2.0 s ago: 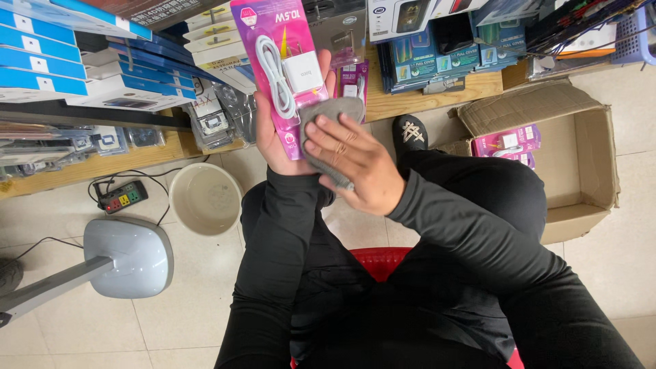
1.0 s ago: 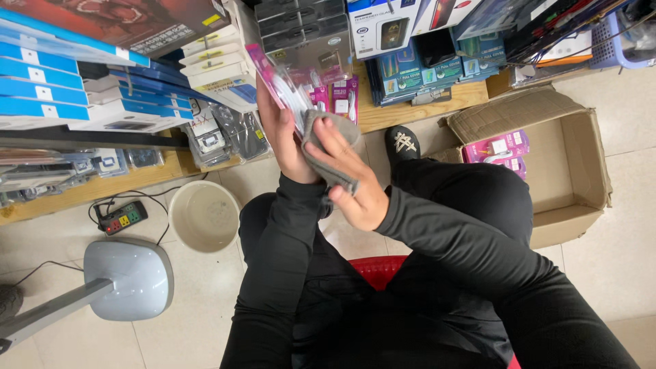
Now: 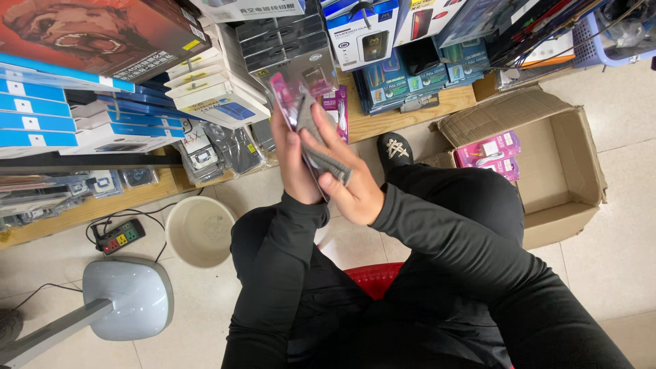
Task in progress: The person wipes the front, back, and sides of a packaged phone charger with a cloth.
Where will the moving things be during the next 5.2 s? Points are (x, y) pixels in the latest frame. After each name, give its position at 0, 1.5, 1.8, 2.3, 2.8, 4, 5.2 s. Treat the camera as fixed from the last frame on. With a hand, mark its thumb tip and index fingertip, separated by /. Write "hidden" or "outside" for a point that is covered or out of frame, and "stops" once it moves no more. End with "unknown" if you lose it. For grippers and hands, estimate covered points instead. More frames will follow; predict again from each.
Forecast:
pink packaged phone charger: (292, 111) (254, 118) (261, 110) (254, 116) (258, 112) (277, 116) (260, 116)
gray cleaning cloth: (318, 144) (290, 166) (303, 164) (301, 150) (329, 158) (311, 147) (311, 153)
left hand: (288, 130)/(275, 88) (223, 125)/(254, 90) (231, 128)/(271, 91) (217, 136)/(258, 91) (225, 132)/(256, 89) (264, 139)/(283, 99) (233, 137)/(269, 95)
right hand: (320, 176)/(301, 132) (296, 219)/(271, 187) (301, 209)/(284, 158) (302, 180)/(288, 142) (362, 129)/(313, 121) (312, 170)/(307, 138) (303, 188)/(298, 141)

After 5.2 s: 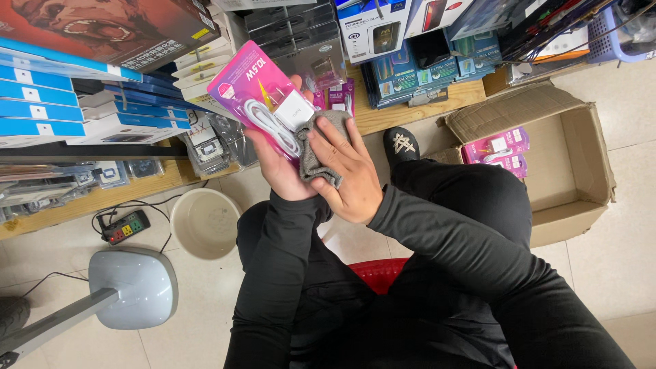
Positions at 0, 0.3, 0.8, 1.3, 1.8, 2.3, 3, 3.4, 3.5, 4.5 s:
pink packaged phone charger: (270, 108) (268, 107) (292, 114) (315, 122) (326, 140) (321, 140) (311, 125) (291, 119) (284, 115) (274, 103)
gray cleaning cloth: (322, 147) (325, 143) (332, 122) (343, 120) (353, 126) (340, 121) (348, 131) (342, 139) (342, 141) (316, 143)
left hand: (243, 129)/(280, 86) (247, 135)/(274, 87) (275, 140)/(292, 96) (288, 114)/(310, 98) (294, 110)/(325, 105) (295, 112)/(327, 103) (291, 128)/(304, 97) (272, 137)/(283, 100) (263, 134)/(274, 98) (252, 124)/(269, 94)
right hand: (313, 182)/(309, 134) (313, 176)/(313, 131) (339, 140)/(333, 95) (332, 129)/(324, 101) (346, 128)/(336, 122) (339, 136)/(322, 116) (348, 120)/(329, 109) (353, 123)/(338, 131) (351, 125)/(339, 136) (307, 181)/(295, 150)

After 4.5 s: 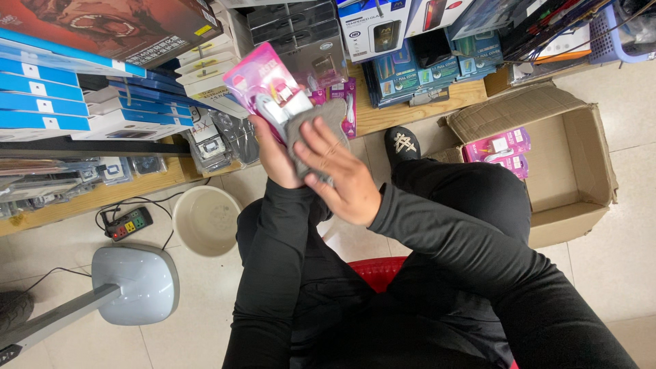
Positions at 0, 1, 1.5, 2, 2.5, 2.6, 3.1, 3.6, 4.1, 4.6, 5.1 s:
pink packaged phone charger: (275, 100) (276, 112) (312, 97) (333, 111) (332, 116) (335, 109) (339, 114) (329, 142) (273, 114) (293, 120) (330, 140)
gray cleaning cloth: (316, 138) (357, 110) (336, 106) (357, 117) (348, 112) (358, 118) (365, 115) (335, 86) (309, 144) (398, 81) (330, 90)
left hand: (253, 120)/(270, 92) (253, 107)/(283, 89) (324, 126)/(309, 78) (339, 135)/(328, 88) (327, 123)/(324, 77) (335, 133)/(327, 88) (333, 131)/(327, 87) (314, 122)/(323, 84) (252, 117)/(288, 102) (255, 105)/(298, 84) (302, 117)/(332, 102)
right hand: (306, 176)/(294, 145) (381, 91)/(347, 81) (339, 155)/(321, 110) (342, 122)/(339, 97) (339, 120)/(332, 103) (344, 113)/(342, 94) (362, 90)/(353, 83) (331, 130)/(321, 120) (312, 180)/(301, 176) (464, 42)/(400, 26) (350, 118)/(332, 91)

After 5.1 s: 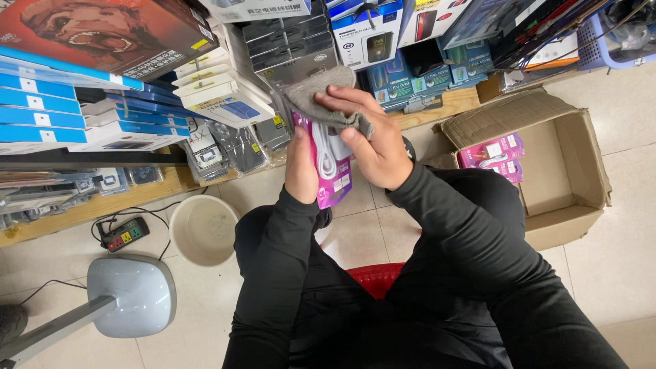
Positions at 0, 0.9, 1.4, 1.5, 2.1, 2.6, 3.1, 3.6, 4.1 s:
pink packaged phone charger: (325, 149) (319, 149) (312, 143) (315, 147) (316, 147) (262, 117) (289, 132) (276, 125) (261, 124)
gray cleaning cloth: (323, 100) (337, 114) (337, 122) (337, 123) (325, 107) (296, 144) (313, 124) (342, 118) (299, 148)
left hand: (296, 127)/(326, 111) (290, 130)/(324, 121) (282, 127)/(308, 114) (292, 123)/(314, 115) (287, 132)/(309, 119) (232, 118)/(272, 100) (258, 123)/(296, 95) (229, 120)/(266, 98) (225, 128)/(256, 94)
right hand: (343, 128)/(325, 101) (336, 140)/(325, 122) (345, 121)/(329, 131) (341, 130)/(330, 136) (326, 138)/(317, 105) (294, 194)/(285, 162) (318, 152)/(307, 116) (378, 92)/(351, 92) (301, 183)/(292, 153)

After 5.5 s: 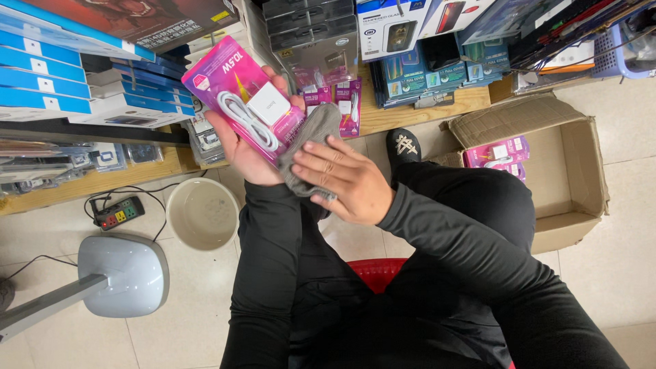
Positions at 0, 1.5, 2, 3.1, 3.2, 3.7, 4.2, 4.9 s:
pink packaged phone charger: (249, 105) (324, 122) (347, 134) (357, 142) (356, 147) (362, 134) stops
gray cleaning cloth: (310, 150) (357, 96) (396, 71) (378, 89) (369, 97) (386, 90) (385, 91) (387, 98)
left hand: (211, 114)/(251, 69) (296, 109)/(339, 96) (323, 117)/(364, 118) (345, 131)/(368, 139) (346, 135)/(364, 134) (349, 126)/(371, 98) (349, 130)/(368, 104) (351, 134)/(368, 117)
right hand: (310, 197)/(294, 168) (363, 111)/(349, 97) (406, 60)/(406, 35) (392, 89)/(367, 98) (380, 98)/(358, 109) (393, 94)/(373, 108) (392, 89)/(378, 106) (393, 80)/(385, 102)

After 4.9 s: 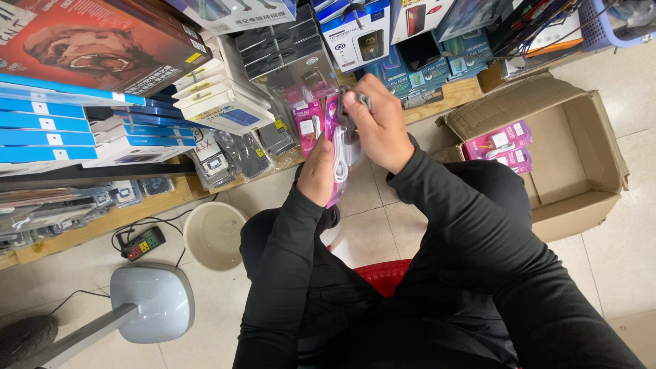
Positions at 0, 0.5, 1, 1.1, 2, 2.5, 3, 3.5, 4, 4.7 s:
pink packaged phone charger: (339, 147) (346, 141) (336, 144) (337, 145) (323, 138) (320, 140) (317, 136) (308, 133) (264, 126) (328, 163)
gray cleaning cloth: (351, 109) (358, 101) (341, 104) (344, 105) (343, 106) (337, 97) (340, 111) (332, 108) (322, 150) (314, 85)
left hand: (326, 146)/(345, 127) (338, 147)/(349, 115) (318, 133)/(337, 114) (323, 136)/(339, 116) (301, 142)/(323, 118) (297, 136)/(316, 114) (302, 143)/(314, 117) (288, 150)/(307, 128) (241, 138)/(257, 107) (298, 140)/(344, 130)
right hand: (352, 92)/(351, 113) (365, 83)/(359, 105) (350, 103)/(326, 117) (354, 93)/(329, 109) (345, 92)/(328, 114) (338, 113)/(323, 121) (349, 89)/(321, 99) (343, 104)/(324, 113) (318, 138)/(310, 143) (344, 123)/(319, 102)

